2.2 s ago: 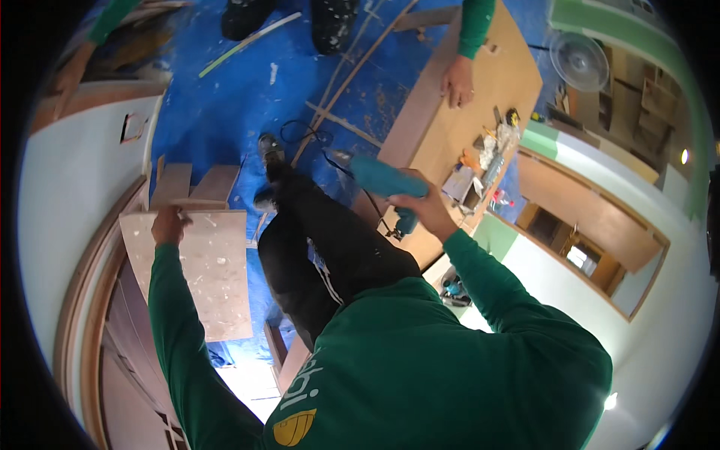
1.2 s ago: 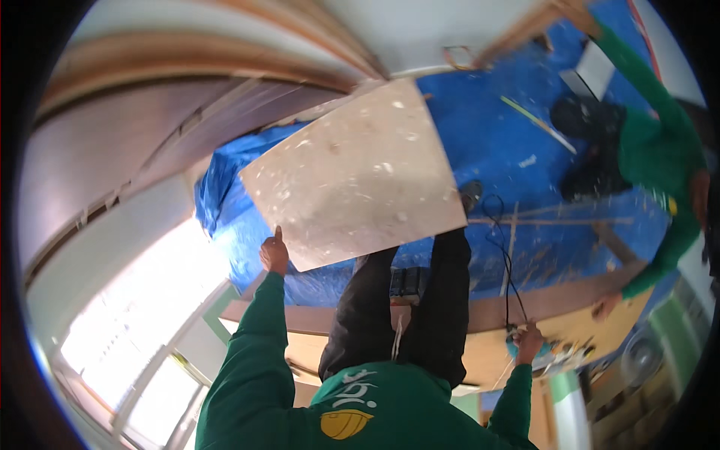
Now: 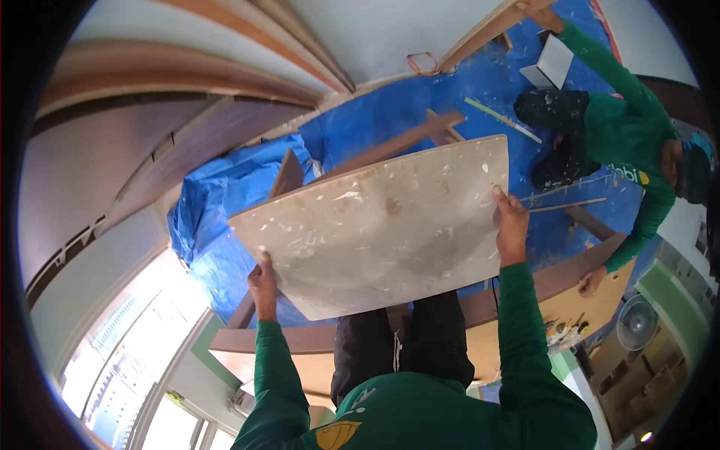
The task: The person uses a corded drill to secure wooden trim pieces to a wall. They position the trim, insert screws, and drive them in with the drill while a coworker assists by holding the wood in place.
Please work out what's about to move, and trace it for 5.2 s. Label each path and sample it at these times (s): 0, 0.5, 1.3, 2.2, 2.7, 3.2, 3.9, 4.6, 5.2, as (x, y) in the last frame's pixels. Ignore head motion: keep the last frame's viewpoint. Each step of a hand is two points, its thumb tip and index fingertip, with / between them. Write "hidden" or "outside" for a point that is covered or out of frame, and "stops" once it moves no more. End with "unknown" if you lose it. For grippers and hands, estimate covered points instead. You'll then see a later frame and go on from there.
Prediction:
teal corded drill: hidden (543, 327) (526, 330) (537, 359) (551, 343) (525, 294) (588, 280) hidden hidden
paint-spattered wooden stool: (380, 228) (425, 171) (443, 165) stops
left hand: (265, 256)/(273, 269) (295, 174)/(295, 200) (382, 265)/(388, 255) (517, 357)/(519, 342) unknown
right hand: (496, 190)/(495, 205) (495, 136)/(497, 150) (501, 320)/(497, 314) (514, 352)/(512, 345) (530, 337)/(534, 326) (521, 306)/(528, 292) (546, 278)/(557, 262) (582, 319)/(591, 302) unknown

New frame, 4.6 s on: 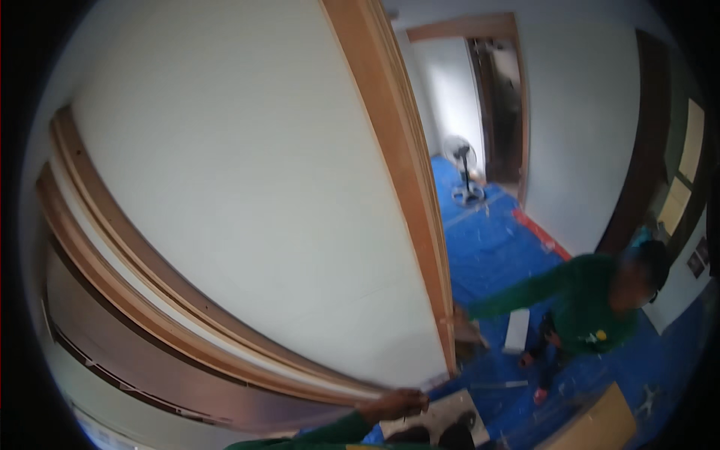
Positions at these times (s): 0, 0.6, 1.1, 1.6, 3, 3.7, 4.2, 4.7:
teal corded drill: (493, 435) (498, 432) (502, 413) (521, 404) (513, 399) (500, 397) (493, 396) (509, 395)
small dark screw: hidden (433, 373) (432, 370) hidden (432, 376) (443, 365) (437, 358) hidden
left hand: (425, 400)/(425, 403) (433, 369)/(440, 369) (433, 367)/(440, 369) (425, 355)/(428, 361) (437, 375)/(438, 383) (440, 354)/(443, 366) (442, 351)/(445, 362) (467, 349)/(475, 357)
right hand: (483, 444)/(499, 440) (498, 449)/(512, 438) (501, 439)/(513, 422) (518, 431)/(531, 403) (516, 420)/(524, 402) (502, 417)/(514, 395) (494, 417)/(508, 390) (504, 418)/(524, 393)

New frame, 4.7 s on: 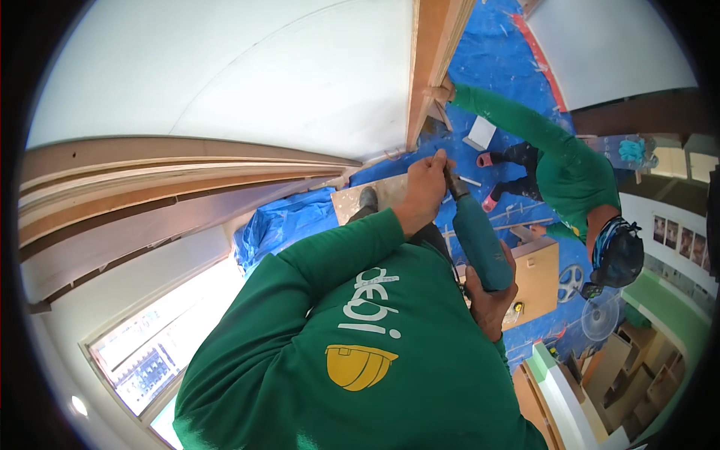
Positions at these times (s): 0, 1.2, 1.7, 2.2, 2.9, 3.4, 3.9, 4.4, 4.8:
teal corded drill: (479, 238) (427, 191) (423, 183) (427, 179) (421, 170) (421, 170) (422, 171) (425, 169) (428, 167)
small dark screw: hidden (404, 138) (402, 135) (405, 128) (404, 118) (412, 118) stops
left hand: (441, 151)/(449, 165) (401, 140)/(410, 149) (400, 136)/(407, 144) (403, 128)/(409, 136) (401, 120)/(406, 127) (395, 141)/(413, 163) (416, 153)/(422, 167) stops
right hand: (468, 269)/(495, 243) (416, 215)/(443, 190) (414, 204)/(439, 181) (417, 198)/(442, 177) (411, 188)/(436, 168) (411, 187)/(435, 169) (411, 188)/(435, 171) (414, 184)/(437, 167) (419, 183)/(441, 164)

